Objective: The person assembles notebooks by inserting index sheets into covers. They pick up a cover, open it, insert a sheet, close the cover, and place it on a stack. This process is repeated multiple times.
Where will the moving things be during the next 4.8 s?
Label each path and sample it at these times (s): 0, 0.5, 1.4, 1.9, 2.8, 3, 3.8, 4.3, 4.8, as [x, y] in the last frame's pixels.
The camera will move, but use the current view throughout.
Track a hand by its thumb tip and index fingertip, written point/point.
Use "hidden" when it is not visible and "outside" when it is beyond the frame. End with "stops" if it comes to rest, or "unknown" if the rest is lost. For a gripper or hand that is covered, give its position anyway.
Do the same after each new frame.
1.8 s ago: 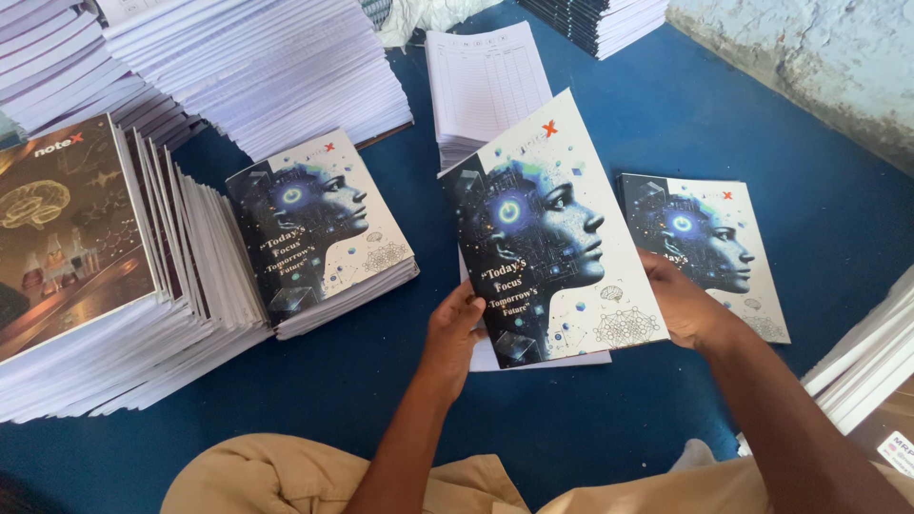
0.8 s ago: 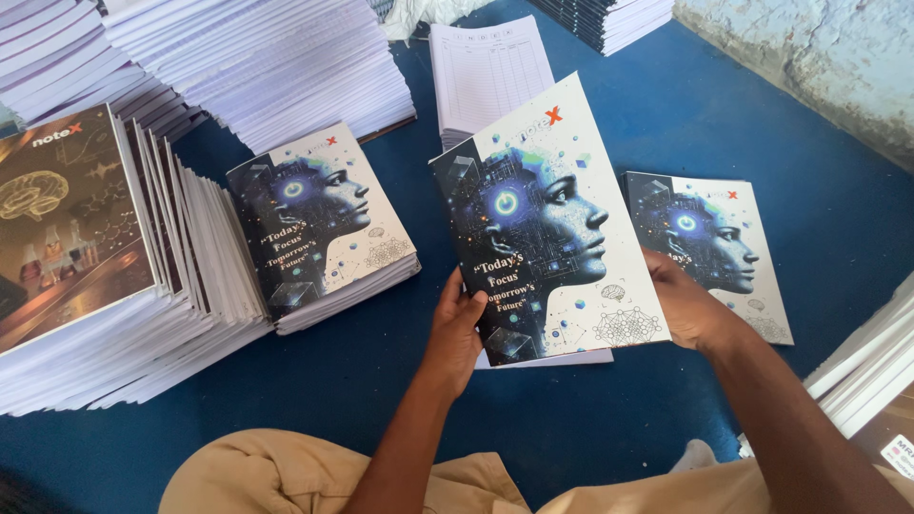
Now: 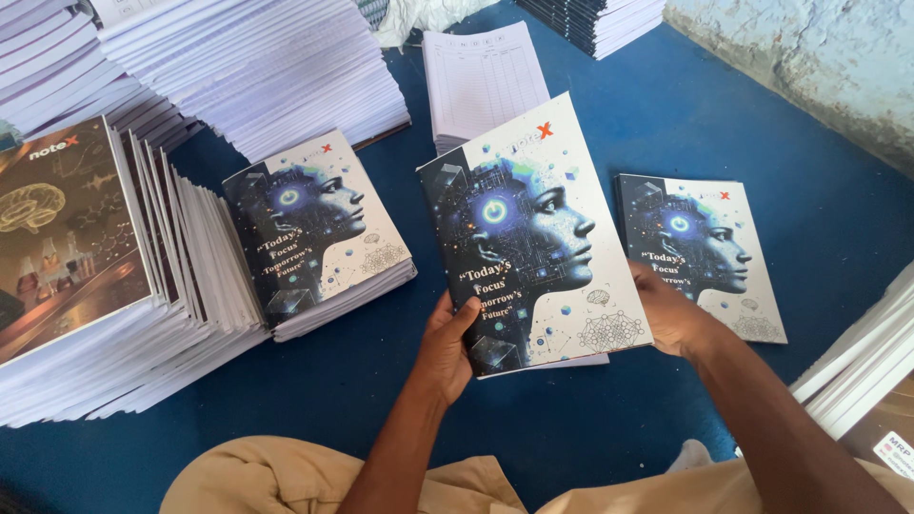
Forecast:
notebook with blue digital face cover: [533, 243] [533, 257] [531, 260] [536, 257] [530, 236] [526, 235] [402, 192] [313, 183] [295, 221]
left hand: [478, 298]/[481, 279] [481, 303]/[483, 287] [480, 305]/[483, 292] [474, 302]/[485, 290] [511, 326]/[516, 320] [510, 324]/[514, 319] [425, 286]/[424, 277] [349, 264]/[347, 256] [319, 279]/[317, 277]
right hand: [593, 289]/[581, 283] [594, 279]/[586, 252] [588, 274]/[583, 256] [588, 273]/[586, 246] [579, 266]/[577, 243] [576, 267]/[575, 246] [558, 290]/[563, 275] [551, 302]/[555, 282] [551, 307]/[553, 287]

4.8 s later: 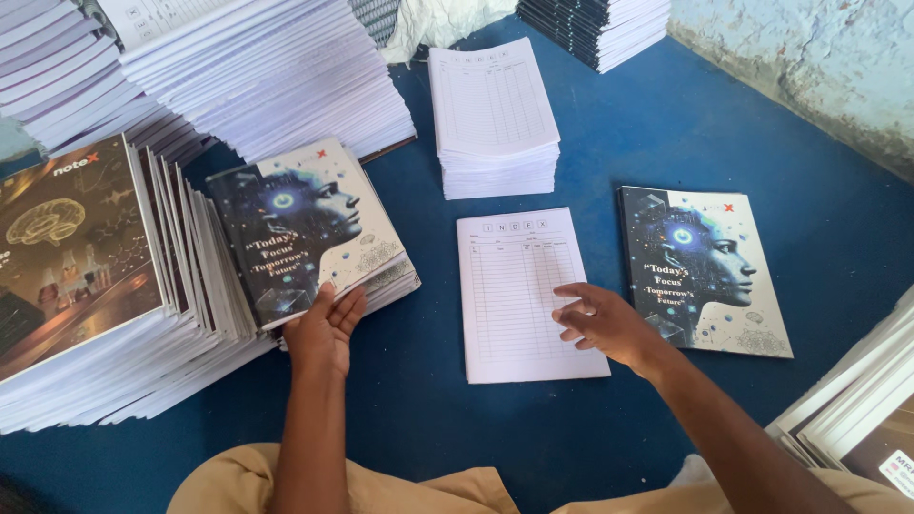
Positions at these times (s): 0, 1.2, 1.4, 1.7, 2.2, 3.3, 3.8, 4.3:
left hand: [330, 286]/[327, 284] [339, 296]/[339, 311] [339, 298]/[338, 319] [339, 304]/[340, 330] [328, 301]/[343, 331] [478, 329]/[470, 312] [481, 338]/[472, 316] [481, 342]/[471, 318]

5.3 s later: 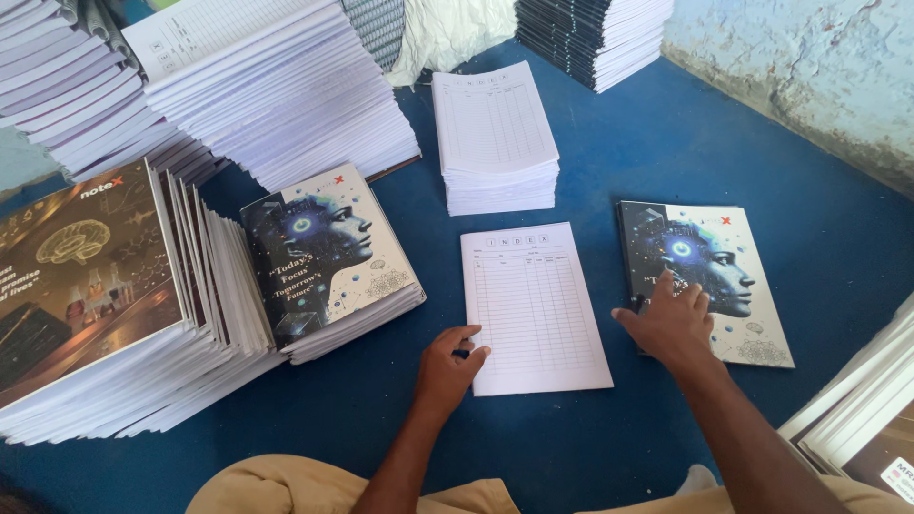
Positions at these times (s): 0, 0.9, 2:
notebook cover with blue digital face: [704, 281] [697, 279] [606, 296]
right hand: [616, 314]/[671, 272] [630, 330]/[647, 314] [552, 347]/[572, 333]

